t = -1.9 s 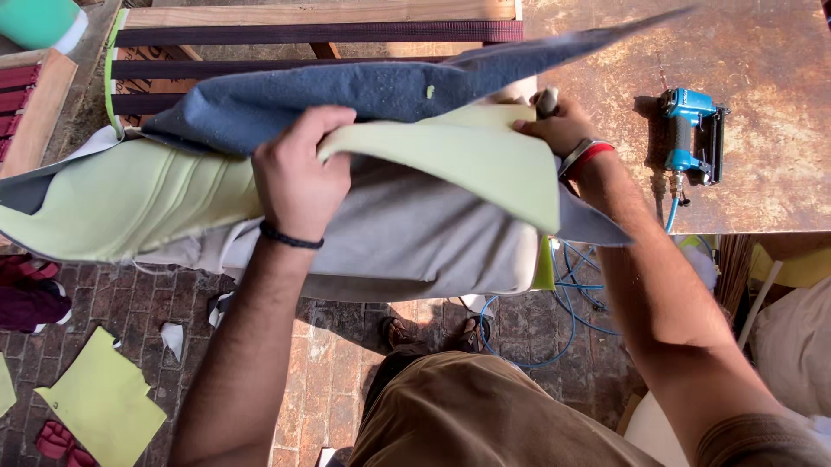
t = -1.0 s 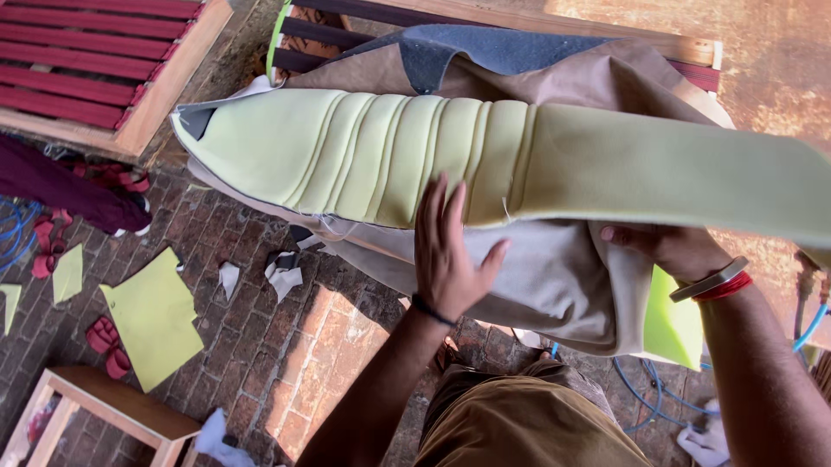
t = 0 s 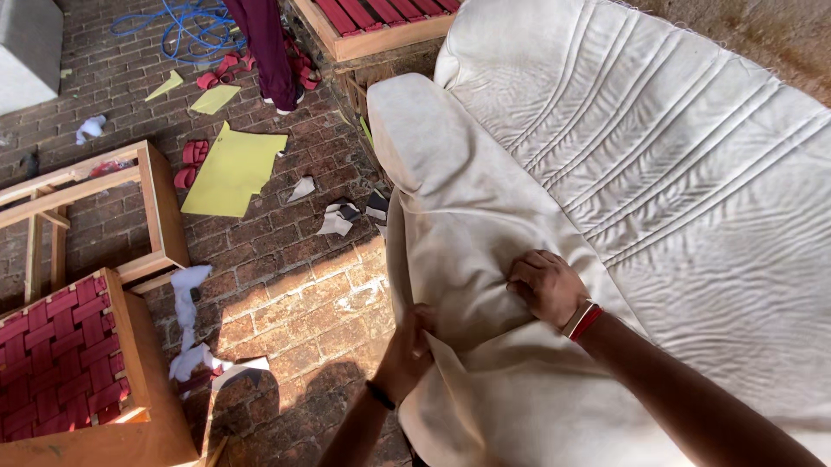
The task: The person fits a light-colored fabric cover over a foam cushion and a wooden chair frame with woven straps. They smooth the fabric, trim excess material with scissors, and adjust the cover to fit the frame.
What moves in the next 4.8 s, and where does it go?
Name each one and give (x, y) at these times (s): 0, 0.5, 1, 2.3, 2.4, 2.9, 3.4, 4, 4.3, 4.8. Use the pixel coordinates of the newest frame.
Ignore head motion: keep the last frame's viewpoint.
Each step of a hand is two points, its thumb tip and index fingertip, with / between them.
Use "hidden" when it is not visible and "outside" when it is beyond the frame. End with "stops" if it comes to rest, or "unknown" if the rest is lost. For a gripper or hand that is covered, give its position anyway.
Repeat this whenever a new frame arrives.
light grey fabric cover with ribbed yellow foam backing: (584, 227) (578, 229) (587, 216) (664, 261) (651, 265) (651, 282) (642, 280) (631, 280) (653, 297) (649, 262)
left hand: (436, 345)/(433, 313) (434, 333)/(446, 323) (475, 355)/(493, 340) outside outside outside outside outside (546, 446)/(545, 437) (613, 359)/(596, 325)
right hand: (512, 285)/(513, 278) (496, 267)/(488, 268) (515, 281)/(513, 263) (702, 422)/(675, 438) (721, 415)/(712, 430) (684, 421)/(679, 428) (663, 451)/(632, 404) (663, 460)/(663, 448) (813, 424)/outside outside

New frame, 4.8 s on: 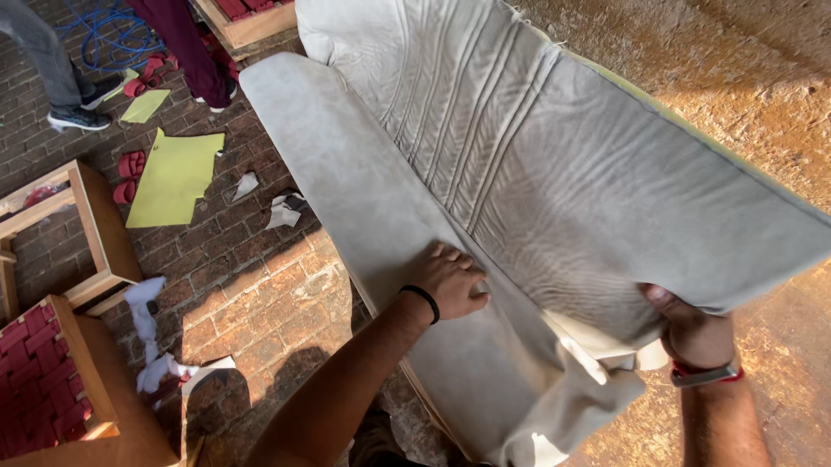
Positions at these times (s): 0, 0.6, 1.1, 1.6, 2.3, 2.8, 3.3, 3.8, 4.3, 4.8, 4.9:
light grey fabric cover with ribbed yellow foam backing: (500, 208) (421, 214) (403, 217) (384, 220) (310, 141) (314, 187) (342, 239) (361, 274) (386, 315) (385, 289) (384, 286)
left hand: (488, 298)/(479, 272) (391, 202)/(402, 182) (240, 88)/(249, 95) (340, 115)/(345, 118) (353, 120)/(380, 89) (321, 127)/(324, 133) (297, 108)/(330, 122) (445, 296)/(465, 307) (487, 371)/(522, 398) (533, 368)/(553, 354) (517, 380)/(541, 364)
right hand: (656, 279)/(670, 252) (574, 374)/(602, 361) (470, 276)/(494, 261) (333, 133)/(365, 136) (395, 113)/(398, 119) (416, 180)/(440, 173) (530, 331)/(540, 316) (478, 348)/(508, 333) (616, 427)/(652, 438) (571, 416)/(570, 410) (582, 409)/(576, 399)

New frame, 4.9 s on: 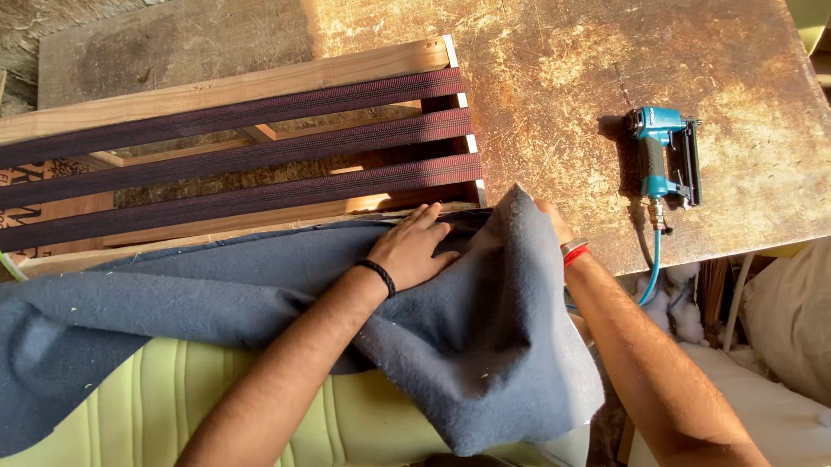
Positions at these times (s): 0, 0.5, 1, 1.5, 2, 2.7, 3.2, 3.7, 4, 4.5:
light grey fabric cover with ribbed yellow foam backing: (292, 344) (280, 348) (284, 347) (289, 336) (305, 344) (292, 340) (314, 346) (281, 356) (259, 364) (245, 360)
left hand: (454, 255)/(452, 221) (458, 262)/(468, 236) (468, 251)/(467, 238) (328, 261)/(329, 242) (368, 261)/(366, 251) (264, 254)/(275, 247) (269, 265)/(281, 263) (139, 289)/(158, 260) (134, 287)/(160, 285) (82, 292)/(97, 275)
right hand: (509, 205)/(501, 204) (501, 217)/(502, 217) (510, 239)/(505, 227) (418, 183)/(408, 171) (385, 257)/(385, 241) (383, 243)/(404, 240) (275, 266)/(282, 257) (193, 284)/(190, 278) (161, 283)/(185, 272) (57, 306)/(93, 274)

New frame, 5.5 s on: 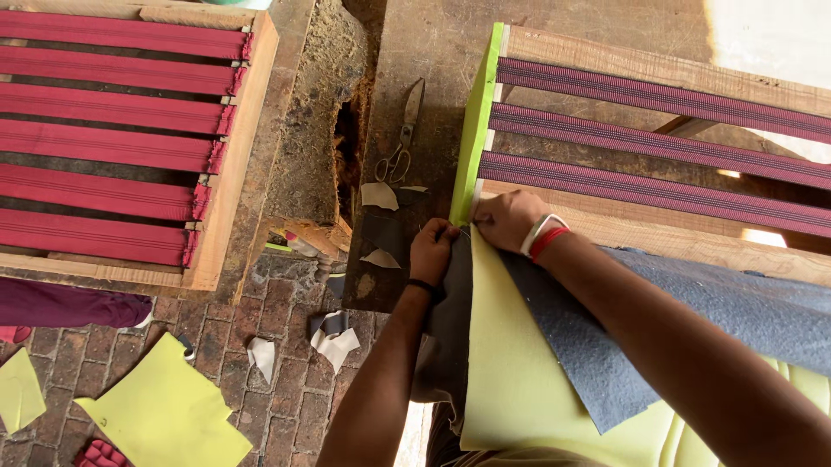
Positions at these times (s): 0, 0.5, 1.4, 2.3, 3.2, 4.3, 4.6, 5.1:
light grey fabric cover with ribbed yellow foam backing: (636, 363) (720, 403) (713, 376) outside outside outside outside outside
large metal scissors: (405, 134) (411, 136) outside outside outside outside outside outside
left hand: (453, 229)/(450, 233) (422, 192)/(399, 151) (828, 361)/(795, 357) outside outside outside outside outside
right hand: (480, 221)/(479, 220) (519, 322)/(517, 275) outside outside outside outside outside outside

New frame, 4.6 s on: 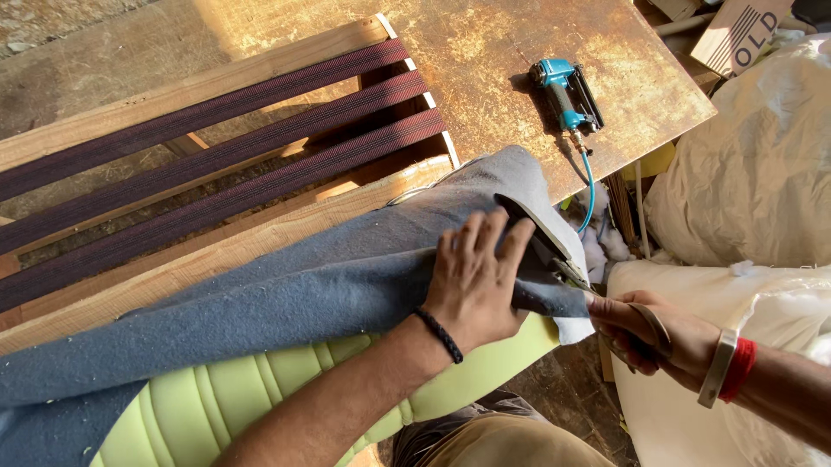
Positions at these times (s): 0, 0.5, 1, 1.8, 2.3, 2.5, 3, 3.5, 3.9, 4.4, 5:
light grey fabric cover with ribbed yellow foam backing: (279, 350) (292, 313) (286, 304) (281, 296) (288, 315) (278, 321) (270, 339) (271, 322) (251, 342) (252, 348) (246, 344)
large metal scissors: (571, 271) (548, 232) (516, 206) (527, 196) (513, 135) (488, 132) (471, 115) stops
left hand: (511, 284)/(516, 254) (520, 276)/(524, 250) (528, 289)/(536, 265) (539, 289)/(532, 271) (398, 177)/(388, 159) (452, 209)/(436, 187) (445, 194)/(430, 200) (398, 192)/(390, 174) (361, 211)/(365, 206) (386, 214)/(384, 217) (387, 210)/(383, 211)
right hand: (588, 294)/(617, 336) (561, 263)/(617, 288) (527, 219)/(575, 245) (551, 206)/(601, 224) (521, 158)/(524, 166) (493, 160)/(499, 159) (439, 183)/(439, 186) (449, 143)/(440, 129) (396, 224)/(397, 215) (398, 211)/(409, 213) (394, 222)/(377, 218)

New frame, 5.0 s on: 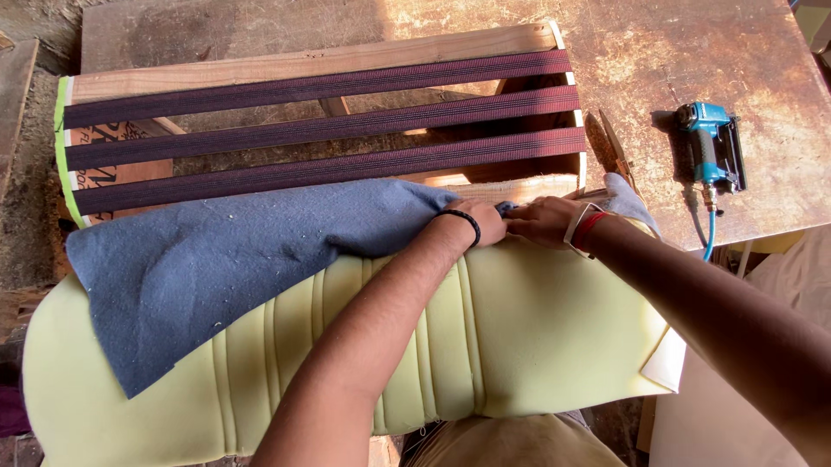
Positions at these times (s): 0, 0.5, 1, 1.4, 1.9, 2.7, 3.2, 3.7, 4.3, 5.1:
light grey fabric cover with ribbed yellow foam backing: (344, 305) (364, 310) (373, 313) (366, 313) (366, 304) (374, 292) (387, 302) (370, 301) (383, 305) (382, 293)
left hand: (501, 221)/(492, 219) (419, 231)/(416, 233) (431, 228)/(423, 228) (337, 246)/(324, 247) (333, 230)/(329, 235) (225, 234)/(230, 229) (220, 232)/(224, 233) (237, 221)/(244, 220) (235, 231)/(245, 233) (229, 234)/(244, 235)
right hand: (507, 236)/(489, 225) (468, 240)/(472, 223) (445, 240)/(452, 226) (380, 255)/(377, 228) (356, 251)/(372, 240) (265, 253)/(258, 243) (262, 231)/(292, 227) (255, 273)/(263, 250) (234, 231)/(268, 230) (236, 242)/(271, 237)

